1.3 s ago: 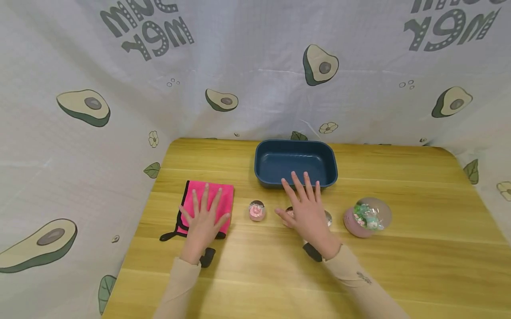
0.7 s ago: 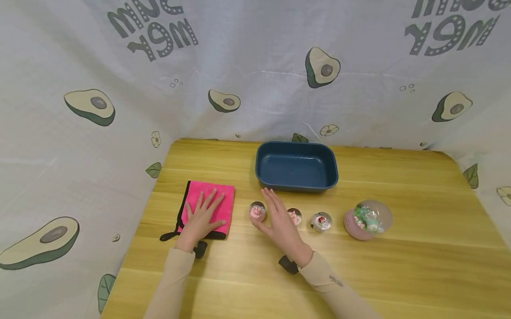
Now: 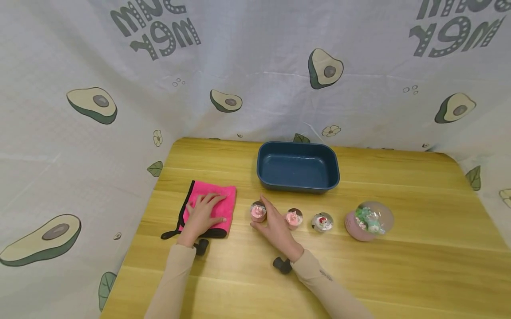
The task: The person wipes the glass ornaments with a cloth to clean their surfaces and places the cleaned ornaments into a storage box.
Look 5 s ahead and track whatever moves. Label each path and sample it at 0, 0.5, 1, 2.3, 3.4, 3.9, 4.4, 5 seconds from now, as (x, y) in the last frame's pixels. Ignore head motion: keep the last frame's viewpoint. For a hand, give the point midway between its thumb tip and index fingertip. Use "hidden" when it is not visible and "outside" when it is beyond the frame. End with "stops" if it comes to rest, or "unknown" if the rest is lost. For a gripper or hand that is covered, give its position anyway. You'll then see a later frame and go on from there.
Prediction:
pink cloth with black trim: (208, 210) (210, 213) (222, 216) (261, 218) (282, 228) (278, 227) stops
small snow globe with pink base: (258, 212) (259, 212) (260, 215) (287, 215) (298, 221) (292, 222) stops
left hand: (235, 209) (235, 213) (238, 208) (270, 207) (297, 223) (287, 215) (289, 216) (288, 220)
right hand: (265, 210) (265, 211) (266, 217) (300, 218) (309, 224) (307, 227) (305, 218) (305, 221)

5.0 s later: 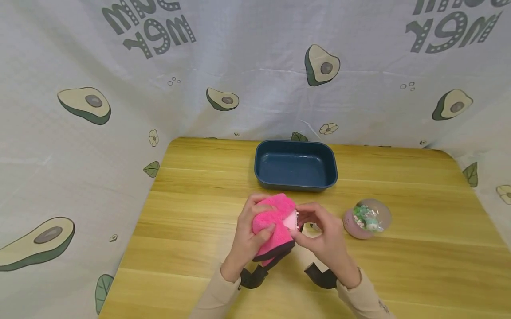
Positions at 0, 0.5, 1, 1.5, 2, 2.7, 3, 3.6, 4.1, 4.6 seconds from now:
left hand: (285, 219) (280, 210) (282, 215) (277, 211) (277, 208) (276, 210) (277, 211) (275, 208) (282, 217) (278, 213)

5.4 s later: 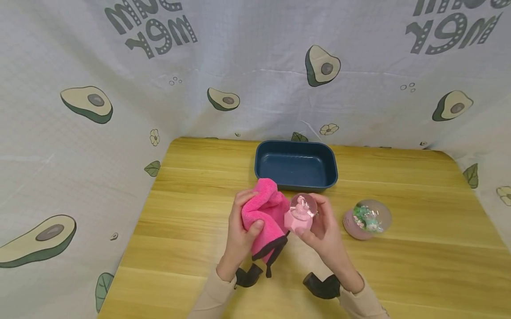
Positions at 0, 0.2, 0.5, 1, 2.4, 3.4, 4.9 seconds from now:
small snow globe with pink base: (301, 213) (305, 214) (303, 214) (290, 218) hidden (288, 219) (288, 217)
left hand: (270, 207) (271, 207) (275, 208) (281, 208) unknown
right hand: (310, 214) (315, 213) (315, 211) (303, 223) (310, 213) (301, 219) (298, 215)

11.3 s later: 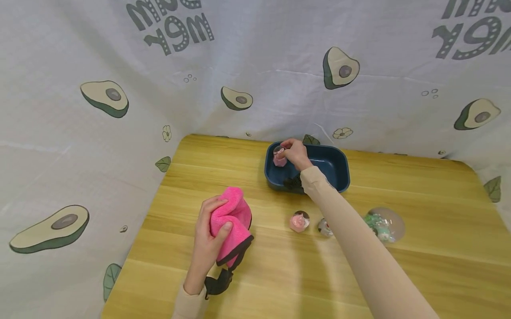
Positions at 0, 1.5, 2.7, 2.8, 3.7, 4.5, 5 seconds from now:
pink cloth with black trim: (232, 226) (240, 225) (244, 225) (245, 226) (248, 227) (252, 227) (255, 227)
left hand: (239, 213) (247, 213) (251, 212) (252, 213) (257, 214) (261, 213) (265, 213)
right hand: (289, 151) (308, 149) (331, 202) (329, 207) (314, 219) (308, 222) (314, 219)

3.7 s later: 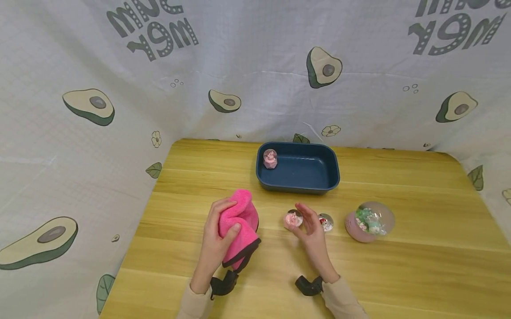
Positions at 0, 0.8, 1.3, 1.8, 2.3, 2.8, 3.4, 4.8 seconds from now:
pink cloth with black trim: (240, 228) (244, 227) (246, 227) (253, 225) (260, 225) (264, 226) (269, 226) (275, 231)
small snow globe with pink base: (293, 220) (293, 220) (297, 215) (307, 212) (303, 215) (296, 214) (291, 217) (292, 223)
left hand: (248, 214) (252, 213) (255, 212) (263, 210) (270, 210) (275, 210) (280, 208) (289, 220)

